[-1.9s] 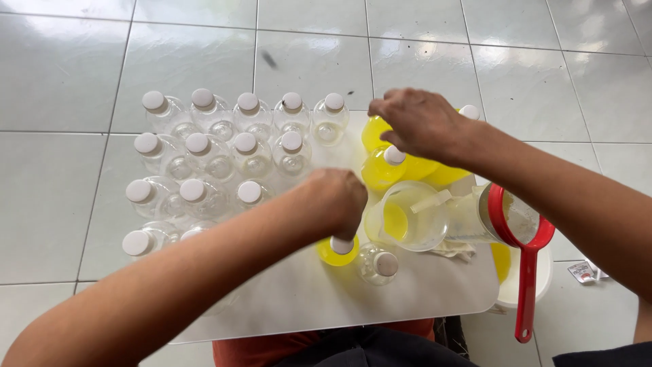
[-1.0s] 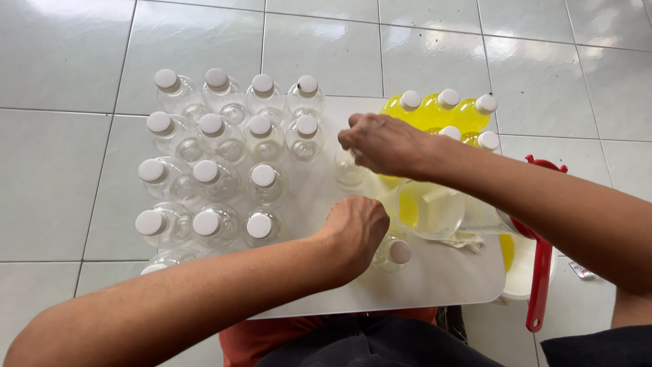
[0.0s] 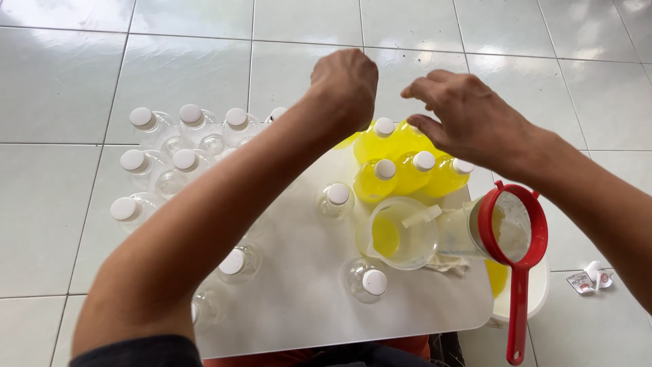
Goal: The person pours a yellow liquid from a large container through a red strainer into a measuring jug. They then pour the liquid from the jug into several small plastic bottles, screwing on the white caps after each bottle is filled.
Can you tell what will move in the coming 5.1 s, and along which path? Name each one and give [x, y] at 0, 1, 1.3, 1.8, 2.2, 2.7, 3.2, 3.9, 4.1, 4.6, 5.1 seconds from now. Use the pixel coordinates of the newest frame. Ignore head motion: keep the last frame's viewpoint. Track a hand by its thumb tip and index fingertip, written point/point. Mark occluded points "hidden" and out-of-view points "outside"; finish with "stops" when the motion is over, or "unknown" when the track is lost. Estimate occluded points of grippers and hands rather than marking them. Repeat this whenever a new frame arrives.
empty clear bottle with white cap: [336, 200] [334, 197] [316, 204] [305, 211] [295, 217] stops
empty clear bottle with white cap: [367, 280] [367, 280] [367, 280] [367, 280] [367, 280] [354, 284] [306, 273] [315, 268] stops
red strainer: [512, 226] [512, 226] [512, 226] [512, 226] [512, 226] [512, 226] [512, 226] [512, 226] [501, 216] [506, 229] [427, 234]
left hand: [347, 114]/[346, 99] [351, 123]/[349, 112] [342, 130]/[344, 116] [315, 178]/[313, 167] [374, 240]/[376, 235] [362, 302]/[343, 257] [322, 303]/[290, 274] [448, 319]/[457, 288] [463, 312]/[476, 284] [466, 309]/[469, 279] [402, 284]/[389, 259]
right hand: [419, 122]/[408, 95] [349, 198]/[331, 185] [329, 200]/[313, 191] [318, 217]/[311, 205] [379, 268]/[387, 265] [348, 284]/[367, 260] [306, 277]/[307, 256] [521, 292]/[527, 281] [503, 280]/[524, 271] [484, 292]/[495, 287] [407, 284]/[401, 267]

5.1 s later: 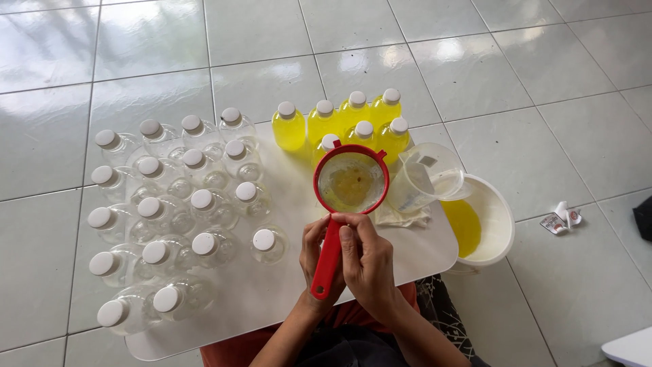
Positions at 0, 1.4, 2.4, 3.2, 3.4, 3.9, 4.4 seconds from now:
red strainer: [351, 182] [342, 171] [342, 171] [342, 171] [342, 171] [342, 171] [348, 172]
clear plastic measuring jug: [425, 178] [483, 169] [458, 191] [487, 176] [478, 188] [465, 168] [452, 182]
left hand: [351, 241]/[329, 217] [414, 215]/[412, 205] [398, 212]/[404, 198] [397, 212]/[406, 205] [401, 214]/[409, 209] [388, 223]/[377, 201] [322, 231]/[306, 196]
right hand: [342, 231]/[335, 217] [480, 197]/[471, 214] [424, 208]/[429, 216] [520, 199]/[503, 210] [512, 204]/[496, 215] [512, 187]/[502, 197] [500, 193]/[488, 191]

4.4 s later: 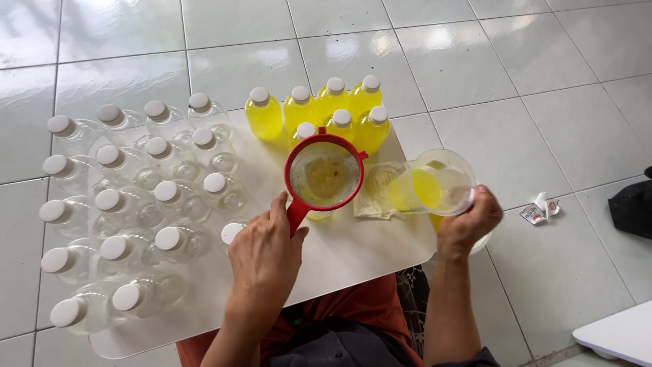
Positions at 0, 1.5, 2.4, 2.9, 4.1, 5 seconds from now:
clear plastic measuring jug: [433, 186] [411, 164] [394, 162] [391, 163] [389, 162] [384, 161]
left hand: [296, 233]/[280, 197] [289, 212]/[282, 199] [290, 205]/[287, 194] stops
right hand: [481, 195]/[470, 193] [461, 114]/[450, 135] [431, 115]/[439, 156] [426, 116]/[439, 158] [423, 116]/[434, 156] [419, 115]/[433, 158]

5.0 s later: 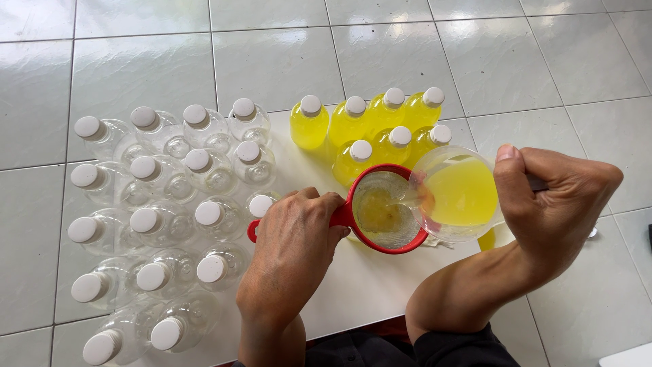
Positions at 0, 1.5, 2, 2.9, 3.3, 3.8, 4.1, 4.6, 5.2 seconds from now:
right hand: [509, 148]/[522, 199] [503, 149]/[521, 199] [502, 147]/[519, 201] [500, 150]/[522, 205] [499, 150]/[519, 203] [496, 150]/[519, 206] stops

